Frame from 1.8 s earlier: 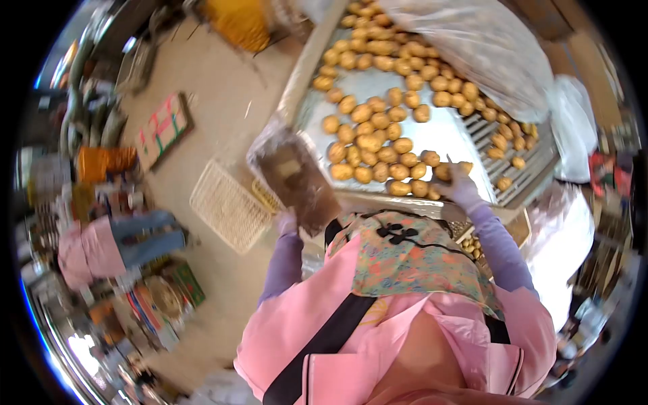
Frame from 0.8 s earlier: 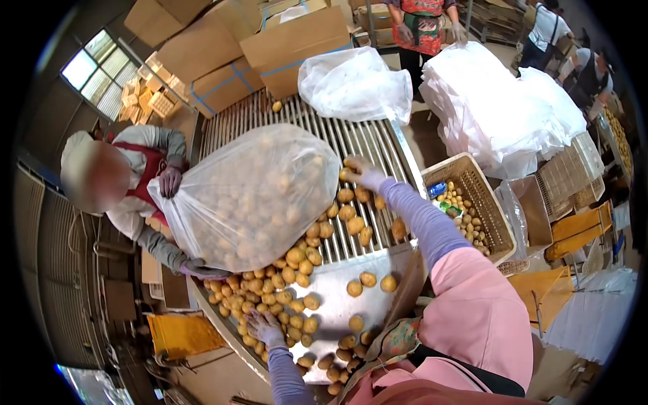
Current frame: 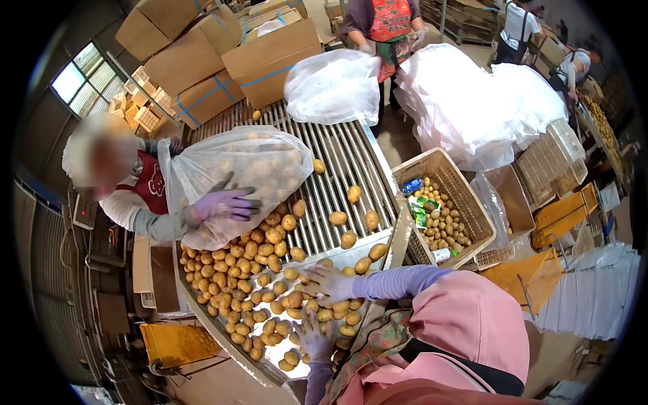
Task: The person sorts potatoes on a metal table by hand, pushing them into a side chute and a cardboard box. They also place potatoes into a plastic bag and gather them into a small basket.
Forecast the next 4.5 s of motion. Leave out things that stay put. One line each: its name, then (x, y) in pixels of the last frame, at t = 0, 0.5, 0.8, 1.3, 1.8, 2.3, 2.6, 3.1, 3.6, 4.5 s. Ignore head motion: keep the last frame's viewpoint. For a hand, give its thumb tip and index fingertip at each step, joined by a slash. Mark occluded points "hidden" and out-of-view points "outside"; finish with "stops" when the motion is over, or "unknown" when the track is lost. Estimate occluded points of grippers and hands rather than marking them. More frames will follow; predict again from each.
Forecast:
bunch of yellow potatoes: (296, 306) (314, 313) (313, 315) (315, 315) (316, 313) (316, 313) (315, 315) (315, 316) (308, 320) (303, 316)
left hand: (332, 320)/(313, 309) (327, 339)/(306, 333) (327, 338)/(305, 333) unknown
right hand: (316, 299)/(304, 285) (351, 314)/(342, 306) (350, 313)/(346, 306) (351, 312)/(345, 305) (350, 312)/(345, 306) (351, 312)/(346, 305) (350, 312)/(346, 305) (350, 311)/(344, 306) (347, 311)/(341, 305) (336, 312)/(323, 310)

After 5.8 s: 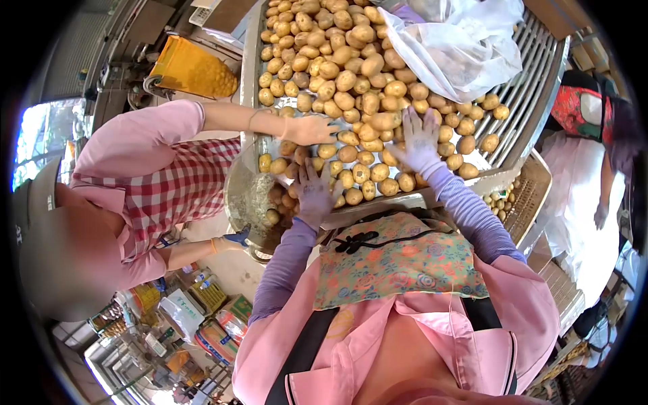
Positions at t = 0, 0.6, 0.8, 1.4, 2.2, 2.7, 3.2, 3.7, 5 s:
bunch of yellow potatoes: (354, 167) (356, 159) (337, 163) (337, 153) (352, 135) (349, 143) (358, 141) (354, 133) (353, 134)
left hand: (337, 178)/(328, 161) (339, 196)/(334, 188) (330, 172)/(323, 163) (336, 189)/(335, 172) (336, 137)/(319, 119) (336, 182)/(329, 157) (355, 150)/(350, 132) (366, 152)/(353, 130) (366, 160)/(362, 137)
right hand: (389, 143)/(406, 107) (397, 191)/(385, 170) (359, 197)/(343, 180) (399, 181)/(386, 154) (394, 98)/(398, 70) (385, 151)/(378, 124) (405, 151)/(403, 125) (396, 159)/(376, 135) (388, 164)/(382, 138)

